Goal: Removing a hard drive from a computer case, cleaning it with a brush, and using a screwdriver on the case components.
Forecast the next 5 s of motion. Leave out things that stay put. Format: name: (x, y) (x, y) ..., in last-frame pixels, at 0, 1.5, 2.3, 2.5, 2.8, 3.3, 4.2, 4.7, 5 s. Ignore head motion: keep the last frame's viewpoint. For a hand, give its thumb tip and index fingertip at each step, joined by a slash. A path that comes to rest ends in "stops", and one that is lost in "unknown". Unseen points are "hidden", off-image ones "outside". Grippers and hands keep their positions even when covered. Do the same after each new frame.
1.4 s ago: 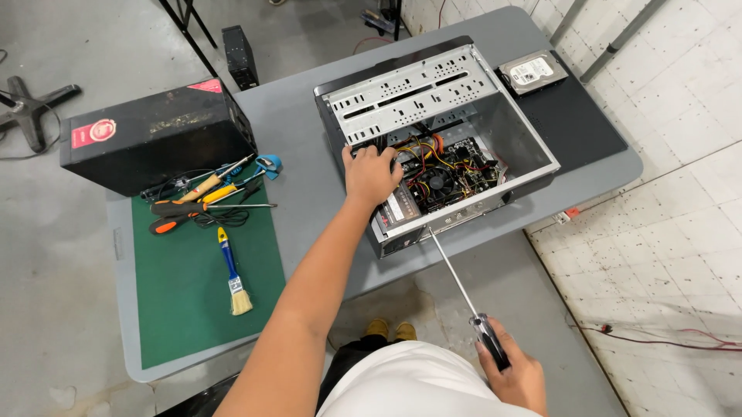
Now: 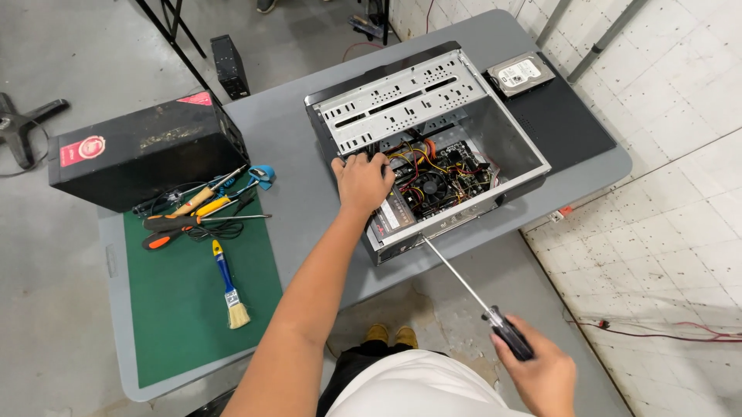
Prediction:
long screwdriver with black and clear handle: (482, 305) (489, 303) (486, 309) (482, 308) (489, 308) (485, 309) (488, 305) (509, 298) (545, 264)
left hand: (384, 166)/(382, 165) (385, 165)/(384, 162) (384, 162)/(382, 163) (385, 161)/(382, 163) (384, 161)/(382, 163) (384, 162)/(382, 165) (351, 185)/(359, 180) (419, 239)/(425, 235) (423, 233)/(427, 232)
right hand: (502, 328)/(506, 329) (518, 331)/(515, 331) (506, 346)/(514, 326) (510, 340)/(518, 328) (513, 345)/(513, 329) (507, 348)/(513, 329) (517, 346)/(516, 328) (544, 334)/(541, 318) (591, 289)/(585, 280)

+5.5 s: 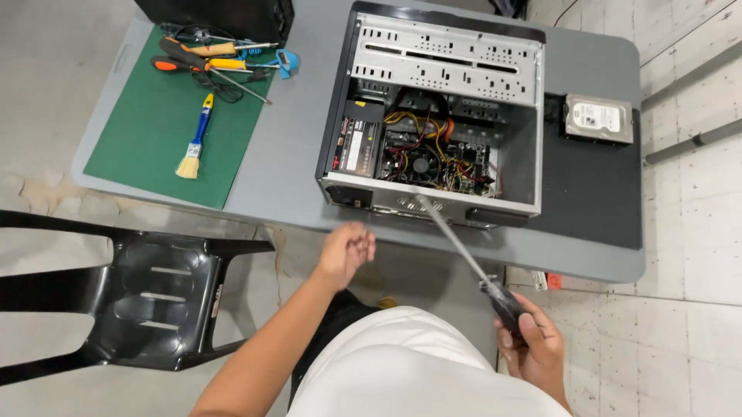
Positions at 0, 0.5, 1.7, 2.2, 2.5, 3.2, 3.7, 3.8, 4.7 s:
long screwdriver with black and clear handle: (480, 273) (561, 228) (691, 217) (563, 217) (478, 243) (383, 294) (360, 284) (358, 283) (365, 281)
left hand: (362, 234)/(363, 241) (455, 224)/(442, 230) (580, 148)/(563, 143) (434, 123)/(436, 114) (381, 144)/(384, 119) (386, 143)/(362, 108) (377, 135)/(360, 115) stops
right hand: (522, 318)/(509, 303) (546, 277)/(536, 253) (697, 257)/(685, 250) (575, 251)/(552, 241) (473, 279)/(461, 278) (384, 328)/(392, 319) (356, 314)/(363, 309) (354, 312)/(360, 307) (359, 312)/(375, 301)

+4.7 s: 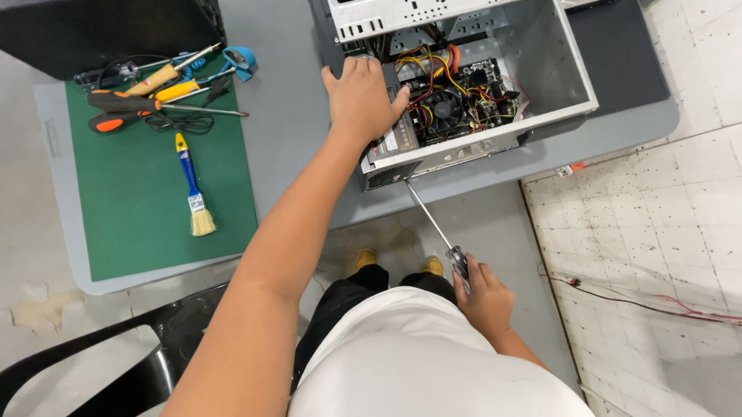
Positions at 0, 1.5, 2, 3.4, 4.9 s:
right hand: (456, 273)/(466, 256) (462, 283)/(467, 264) (460, 289)/(468, 265) (470, 287)/(477, 265) (464, 285)/(470, 265)

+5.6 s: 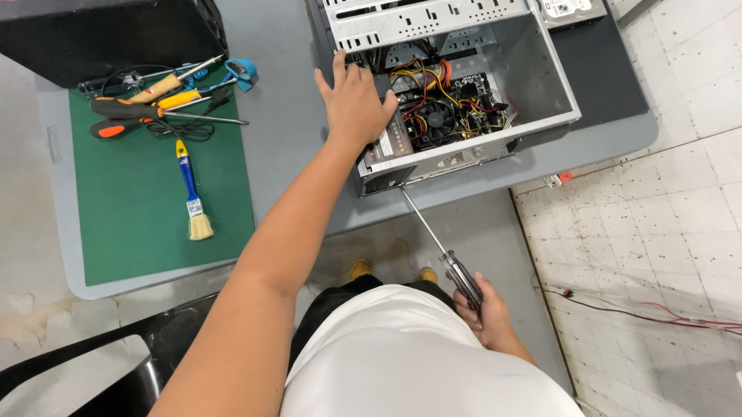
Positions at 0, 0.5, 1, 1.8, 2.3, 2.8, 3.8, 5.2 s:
long screwdriver with black and clear handle: (444, 251) (440, 250) (443, 250) (531, 196) (552, 123) (542, 98) (534, 165) (434, 241)
left hand: (391, 91)/(365, 86) (391, 90)/(367, 85) (372, 86)/(372, 78) (400, 191)/(403, 193) (403, 199)/(412, 199) (401, 187)/(391, 194) (354, 82)/(354, 75) (386, 79)/(368, 78)
right hand: (471, 275)/(458, 291) (450, 285)/(453, 268) (451, 286)/(456, 270) (561, 233)/(535, 217) (606, 140)/(573, 133) (594, 110)/(564, 96) (572, 186)/(556, 170) (445, 276)/(450, 253)

